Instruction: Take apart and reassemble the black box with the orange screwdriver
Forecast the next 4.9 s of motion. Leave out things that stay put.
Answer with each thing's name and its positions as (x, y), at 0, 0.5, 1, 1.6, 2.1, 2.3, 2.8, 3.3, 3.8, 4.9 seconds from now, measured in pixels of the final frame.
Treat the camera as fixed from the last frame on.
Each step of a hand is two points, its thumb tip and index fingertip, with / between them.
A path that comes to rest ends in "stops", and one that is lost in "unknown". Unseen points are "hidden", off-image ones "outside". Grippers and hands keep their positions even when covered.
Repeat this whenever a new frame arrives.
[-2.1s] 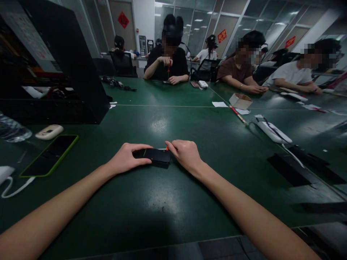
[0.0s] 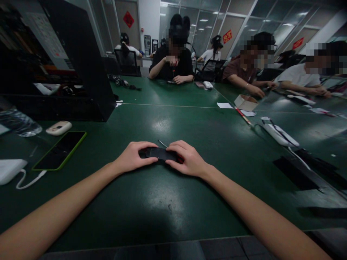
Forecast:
flat black box lid: (161, 153) (161, 152) (161, 153) (161, 151) (161, 146) (161, 146) (161, 145) (161, 146) (160, 145) (154, 136)
left hand: (158, 160)/(159, 149) (157, 159)/(158, 148) (157, 159)/(158, 149) (154, 150)/(157, 149) (153, 144)/(154, 151) (153, 144)/(157, 143) (157, 161)/(160, 139) (158, 163)/(160, 140) (156, 155)/(160, 141) (145, 137)/(148, 130)
right hand: (167, 162)/(166, 151) (167, 162)/(166, 151) (167, 162)/(166, 152) (170, 154)/(168, 151) (172, 146)/(170, 148) (172, 147)/(170, 148) (173, 149)/(166, 142) (173, 150)/(166, 141) (172, 152)/(166, 141) (166, 162)/(166, 147)

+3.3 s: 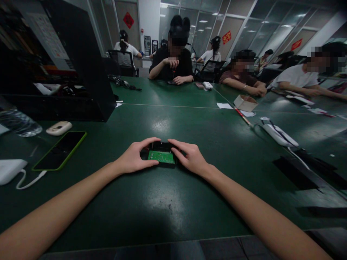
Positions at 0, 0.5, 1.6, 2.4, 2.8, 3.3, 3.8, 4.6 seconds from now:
black box base with green circuit board: (162, 157) (161, 159) (167, 156) (269, 141) (270, 147) stops
flat black box lid: (162, 146) (160, 146) (154, 136) (157, 139) (155, 147) (166, 156) (277, 140) (272, 140)
left hand: (158, 163)/(161, 140) (156, 155)/(160, 141) (145, 137)/(148, 131) (147, 139)/(149, 136) (155, 148)/(157, 147) (159, 157)/(163, 148) (159, 157)/(164, 145) (160, 158)/(165, 149)
right hand: (173, 150)/(166, 141) (172, 152)/(167, 141) (167, 162)/(166, 147) (263, 141)/(270, 138) (214, 143)/(211, 142) (179, 164)/(176, 159) (284, 142)/(287, 143) (273, 144)/(275, 144)

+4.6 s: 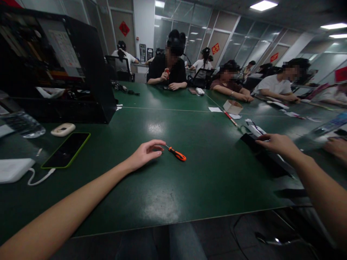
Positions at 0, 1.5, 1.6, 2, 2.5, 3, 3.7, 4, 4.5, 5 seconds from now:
orange and black screwdriver: (175, 152) (175, 152) (175, 152) (175, 152) (175, 152) (169, 148) (173, 142) (183, 148) (192, 131) (194, 135)
closed black box: (271, 164) (272, 163) (270, 162) (231, 162) (161, 157) (164, 157) (170, 150) stops
left hand: (162, 154)/(166, 146) (159, 145)/(161, 147) (158, 144)/(160, 145) (158, 143)/(160, 145) (161, 147)/(164, 147) (165, 162)/(169, 152) (170, 154)/(172, 146) stops
right hand: (255, 141)/(258, 141) (265, 151)/(275, 150) (269, 159)/(279, 159) (233, 164)/(236, 161) (164, 164)/(164, 155) (172, 151)/(168, 148) (175, 145)/(174, 144) (180, 151)/(179, 147) (194, 127)/(196, 119) (196, 136)/(200, 122)

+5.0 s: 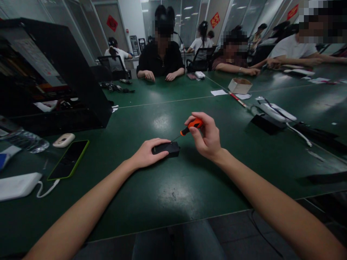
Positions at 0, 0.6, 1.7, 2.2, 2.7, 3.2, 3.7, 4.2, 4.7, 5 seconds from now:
orange and black screwdriver: (186, 131) (185, 133) (184, 137) (184, 132) (171, 123) (173, 126) (175, 129) (175, 129) (168, 131) (166, 131)
right hand: (191, 130)/(191, 114) (190, 133)/(191, 116) (187, 141)/(186, 126) (186, 129)/(184, 120) (168, 122)/(159, 121) (171, 123)/(163, 124) (170, 123)/(163, 121) (170, 122)/(164, 118) (162, 126)/(161, 128) (161, 127)/(160, 129)

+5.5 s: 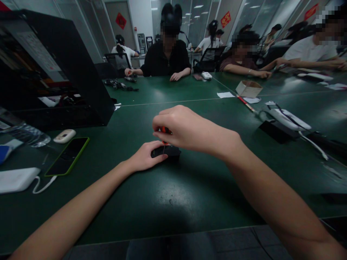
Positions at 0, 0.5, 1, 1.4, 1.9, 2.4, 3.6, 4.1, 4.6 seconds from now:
orange and black screwdriver: (164, 136) (164, 135) (171, 139) (192, 146) (186, 148) (184, 145) (188, 148) (189, 146) (190, 145)
left hand: (168, 156)/(169, 149) (169, 158)/(168, 150) (168, 158)/(170, 148) (162, 160)/(167, 149) (165, 159)/(166, 150) (165, 159)/(166, 150) (169, 159)/(170, 150) (169, 158)/(169, 149) (172, 161)/(172, 150)
right hand: (160, 132)/(158, 135) (170, 141)/(160, 141) (166, 140)/(163, 140) (195, 143)/(193, 148) (191, 145)/(189, 152) (188, 145)/(186, 151) (194, 146)/(200, 152) (192, 148)/(190, 152) (192, 145)/(187, 146)

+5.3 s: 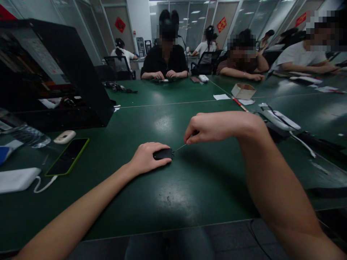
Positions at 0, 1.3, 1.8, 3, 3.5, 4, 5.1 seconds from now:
orange and black screwdriver: (188, 142) (186, 142) (187, 142) (184, 147) (180, 150) (173, 147) (173, 145)
left hand: (170, 160)/(170, 150) (170, 160)/(170, 149) (170, 161)/(170, 149) (168, 157)/(166, 147) (168, 156)/(167, 145) stops
right hand: (189, 143)/(185, 145) (188, 144)/(184, 146) (188, 144)/(185, 146) (179, 153)/(186, 150) (175, 154)/(183, 154) (171, 151)/(173, 146) (174, 149)/(169, 145)

